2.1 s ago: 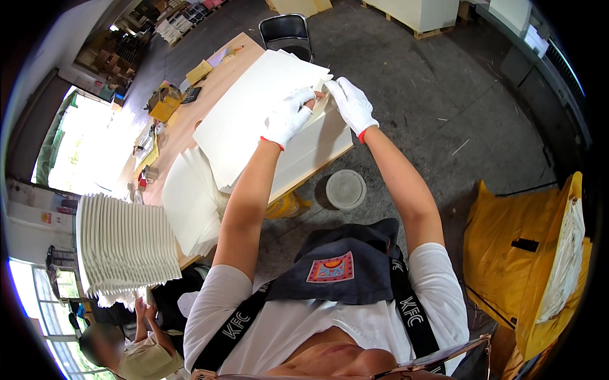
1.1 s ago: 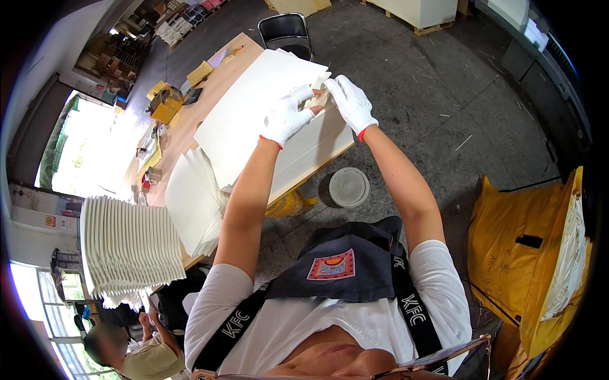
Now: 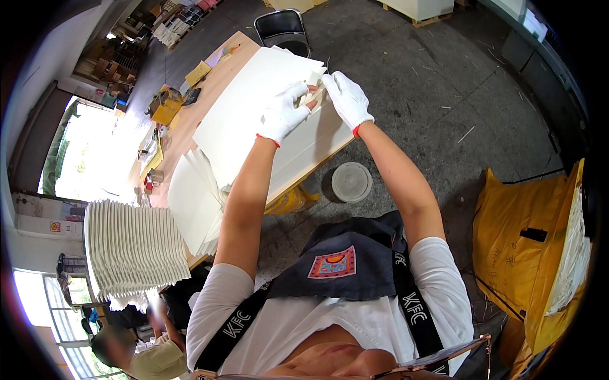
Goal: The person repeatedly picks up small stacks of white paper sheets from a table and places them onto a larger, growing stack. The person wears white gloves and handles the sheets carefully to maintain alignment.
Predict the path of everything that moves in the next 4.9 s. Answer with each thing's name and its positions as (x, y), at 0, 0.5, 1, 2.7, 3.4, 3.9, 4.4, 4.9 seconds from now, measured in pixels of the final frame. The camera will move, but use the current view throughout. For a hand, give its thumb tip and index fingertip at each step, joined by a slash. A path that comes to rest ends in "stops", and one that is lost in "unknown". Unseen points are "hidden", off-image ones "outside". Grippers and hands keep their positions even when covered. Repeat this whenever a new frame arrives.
right hand: (324, 78)/(331, 88) (317, 123)/(317, 98) (324, 103)/(326, 90) (325, 78)/(329, 86) (324, 79)/(330, 87) (324, 78)/(330, 88) (325, 78)/(330, 87) (308, 83)/(302, 82)

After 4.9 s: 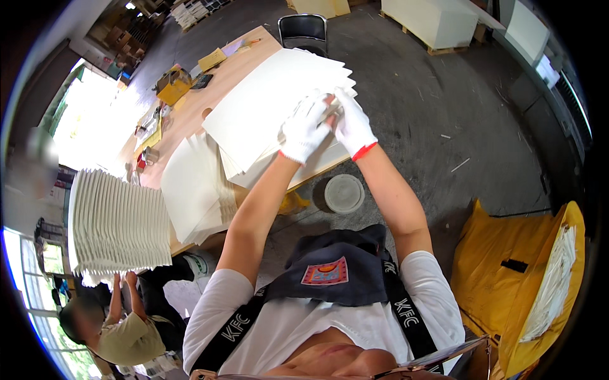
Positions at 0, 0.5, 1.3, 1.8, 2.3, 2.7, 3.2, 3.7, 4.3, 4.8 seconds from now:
fanned batch of white paper sheets: (271, 103) (273, 112) (184, 152) (185, 187) (190, 182) stops
left hand: (328, 116)/(335, 98) (279, 175)/(281, 168) (191, 222)/(185, 209) (194, 218)/(196, 215) (200, 228)/(198, 224) (236, 186)/(221, 157) (235, 178)/(230, 149) (216, 186)/(197, 165) (305, 268)/(314, 254) (267, 277)/(270, 270)
right hand: (336, 91)/(329, 89) (304, 122)/(304, 120) (242, 163)/(244, 158) (207, 192)/(221, 196) (231, 215)/(237, 219) (370, 113)/(381, 104) (364, 114)/(370, 110) (386, 146)/(391, 133) (367, 297)/(370, 293) (364, 275)/(368, 271)

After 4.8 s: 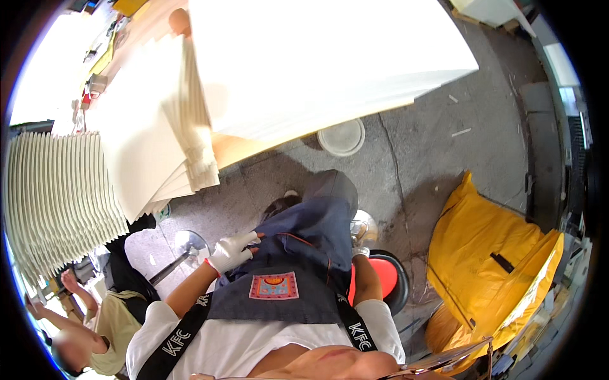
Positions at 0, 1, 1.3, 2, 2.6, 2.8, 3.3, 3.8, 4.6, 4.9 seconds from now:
left hand: (255, 251)/(258, 240) (290, 280)/(298, 229) outside (457, 58)/(462, 37) (426, 34)/(425, 16) (436, 38)/(439, 21) (440, 50)/(440, 19) (442, 46)/(441, 27) (441, 50)/(439, 27) (435, 29)/(444, 25)
right hand: (354, 233)/(358, 229) (387, 171)/(386, 171) (398, 157)/(395, 154) (479, 40)/(470, 44) (469, 22)/(467, 31) (476, 18)/(455, 33) (488, 33)/(469, 31) (481, 29)/(466, 31) stops

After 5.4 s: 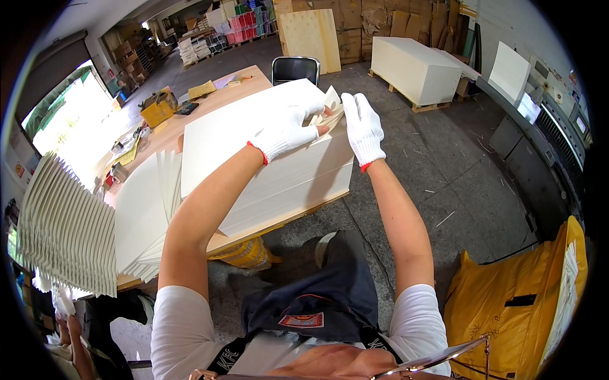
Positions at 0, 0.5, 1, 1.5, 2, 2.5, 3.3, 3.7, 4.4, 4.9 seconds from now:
left hand: (327, 131)/(324, 118) (312, 120)/(320, 97) (321, 115)/(323, 98) (320, 115)/(329, 107) (326, 126)/(328, 116) (326, 121)/(331, 111) (318, 118)/(329, 116) (321, 119)/(328, 117) (325, 132)/(334, 117) (323, 131)/(329, 116)
right hand: (346, 96)/(351, 107) (341, 100)/(348, 111) (342, 100)/(345, 113) (341, 124)/(357, 124) (351, 101)/(351, 110) (348, 104)/(351, 111) (344, 120)/(359, 125) (344, 103)/(345, 115) (347, 104)/(350, 120) (342, 127)/(357, 129)

